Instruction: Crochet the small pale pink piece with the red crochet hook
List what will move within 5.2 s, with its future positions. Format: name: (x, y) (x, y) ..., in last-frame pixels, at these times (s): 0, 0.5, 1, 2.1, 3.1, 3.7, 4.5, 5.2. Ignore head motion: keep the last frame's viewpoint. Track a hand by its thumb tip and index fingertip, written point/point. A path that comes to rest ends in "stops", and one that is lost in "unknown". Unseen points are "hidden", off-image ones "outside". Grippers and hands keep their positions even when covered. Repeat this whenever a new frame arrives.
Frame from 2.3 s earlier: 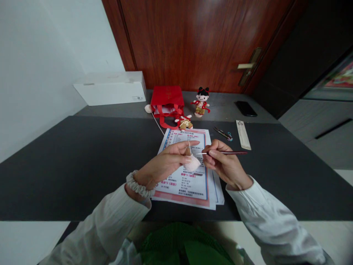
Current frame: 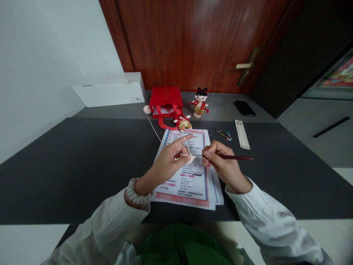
red crochet hook: (226, 157) (227, 165) (211, 181) (222, 154) (226, 161) (225, 160) (226, 166) (209, 184)
small pale pink crochet piece: (189, 160) (188, 156) (192, 155) (190, 157) (186, 164) (185, 172) (188, 155) (192, 157)
left hand: (193, 157)/(193, 136) (192, 154)/(193, 134) (193, 154)/(197, 137) (193, 155)/(195, 154) (188, 161)/(196, 147) (189, 169)/(199, 159) (191, 152)/(193, 154) (195, 153)/(197, 144)
right hand: (204, 153)/(210, 158) (202, 157)/(206, 161) (197, 164)/(191, 170) (203, 153)/(209, 157) (203, 161)/(206, 160) (209, 161)/(213, 163) (202, 158)/(205, 161) (197, 163)/(191, 167)

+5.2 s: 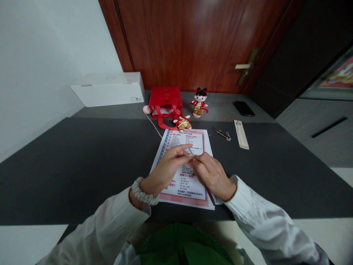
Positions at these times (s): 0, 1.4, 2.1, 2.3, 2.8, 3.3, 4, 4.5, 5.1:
red crochet hook: (206, 185) (214, 173) (224, 166) (222, 164) (222, 163) (214, 175) (209, 187) (219, 167) (204, 182)
small pale pink crochet piece: (190, 160) (188, 163) (181, 171) (180, 174) (186, 161) (186, 155) (190, 160) (184, 154) (191, 158)
left hand: (194, 156)/(196, 147) (193, 159)/(197, 146) (183, 169)/(195, 157) (184, 172)/(196, 160) (191, 159)/(191, 156) (188, 154)/(192, 145) (194, 156)/(196, 146) (185, 152)/(190, 144) (195, 155)/(196, 141)
right hand: (195, 165)/(190, 169) (196, 165)/(197, 165) (202, 170)/(206, 167) (204, 168)/(208, 167) (201, 159)/(205, 162) (197, 164)/(199, 169) (195, 166)/(190, 169) (199, 161)/(201, 163) (195, 165)/(190, 167)

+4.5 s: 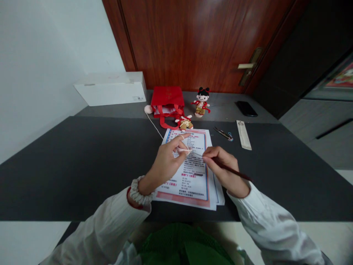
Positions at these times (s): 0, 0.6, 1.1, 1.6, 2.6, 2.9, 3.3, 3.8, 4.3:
red crochet hook: (224, 166) (209, 181) (228, 166) (230, 166) (228, 164) (222, 172) (215, 185) (207, 180) (224, 165)
small pale pink crochet piece: (188, 152) (195, 157) (187, 163) (188, 161) (189, 158) (189, 155) (194, 154) (193, 155) (188, 154)
left hand: (188, 151)/(194, 143) (199, 154)/(200, 140) (189, 161)/(196, 147) unknown
right hand: (203, 160)/(206, 162) (199, 164)/(194, 166) (205, 163)/(208, 162) (208, 169)/(211, 168) (205, 160)/(209, 162) (203, 162)/(204, 166) (198, 164)/(198, 168) (198, 163)/(193, 166) (203, 158)/(206, 162)

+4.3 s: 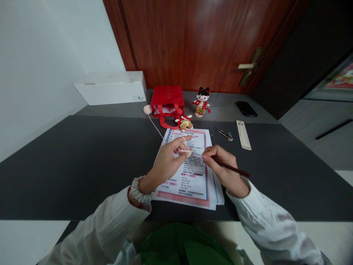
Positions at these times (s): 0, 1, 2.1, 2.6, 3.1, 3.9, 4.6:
red crochet hook: (223, 165) (219, 170) (227, 161) (222, 168) (211, 178) (222, 163) (208, 181)
small pale pink crochet piece: (188, 154) (191, 160) (188, 163) (188, 155) (194, 157) (188, 154) (194, 158)
left hand: (190, 152)/(191, 155) (195, 155)/(200, 143) (193, 161)/(196, 152) (190, 153)/(190, 156) (196, 156)/(200, 145) (187, 152)/(191, 152) (198, 156)/(198, 141)
right hand: (203, 158)/(205, 161) (201, 161)/(202, 163) (207, 160)/(210, 162) (201, 160)/(204, 163) (198, 164)/(194, 167) (202, 157)/(205, 161) (197, 165)/(193, 168)

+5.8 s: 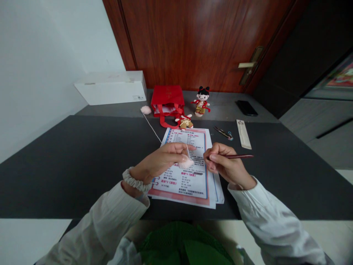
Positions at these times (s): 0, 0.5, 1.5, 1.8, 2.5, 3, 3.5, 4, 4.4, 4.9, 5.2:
red crochet hook: (227, 157) (226, 160) (207, 177) (213, 170) (223, 155) (210, 175) (225, 161) (229, 161) (225, 156) (224, 161) (211, 170)
small pale pink crochet piece: (186, 163) (187, 153) (192, 152) (186, 149) (188, 154) (191, 156) (185, 158) (183, 167) (186, 157) (188, 151) (192, 153)
left hand: (189, 160)/(197, 151) (191, 150)/(191, 150) (196, 150)/(196, 139) (188, 147)/(191, 139) (191, 152)/(190, 154) (197, 151)/(198, 138) (188, 155)/(195, 145) (187, 163)/(198, 155) (192, 156)/(195, 146) (191, 150)/(190, 153) (191, 152)/(197, 145)
right hand: (208, 156)/(213, 160) (204, 154)/(208, 157) (197, 160)/(193, 163) (197, 159)/(197, 163) (203, 151)/(208, 156) (198, 160)/(196, 163) (203, 159)/(207, 158) (207, 164)/(210, 163) (207, 154)/(211, 158) (203, 154)/(206, 158) (197, 159)/(196, 162)

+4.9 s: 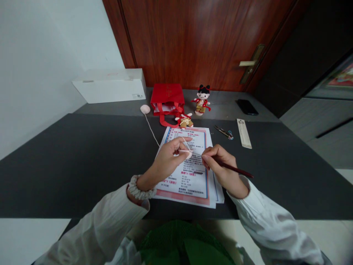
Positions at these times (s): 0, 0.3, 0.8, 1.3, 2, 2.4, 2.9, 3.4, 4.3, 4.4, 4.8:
red crochet hook: (224, 165) (211, 174) (206, 180) (224, 162) (216, 173) (225, 165) (228, 163) (224, 163) (210, 179) (207, 181) (222, 165)
small pale pink crochet piece: (188, 155) (192, 155) (191, 155) (186, 154) (191, 161) (185, 161) (183, 170) (187, 158) (190, 163) (192, 157) (186, 152)
left hand: (191, 153)/(190, 156) (191, 155)/(197, 148) (194, 153)/(196, 141) (189, 153)/(187, 158) (196, 156)/(200, 143) (189, 159)/(196, 147) (185, 164)/(196, 157) (191, 155)/(190, 156) (195, 156)/(198, 146) (194, 155)/(196, 144) (187, 152)/(189, 153)
right hand: (203, 158)/(206, 161) (197, 163)/(196, 166) (196, 163)/(191, 167) (203, 154)/(207, 160) (199, 163)/(199, 165) (203, 163)/(206, 161) (207, 165)/(210, 165) (203, 157)/(207, 161) (197, 164)/(192, 167) (196, 164)/(191, 166) (201, 158)/(204, 162)

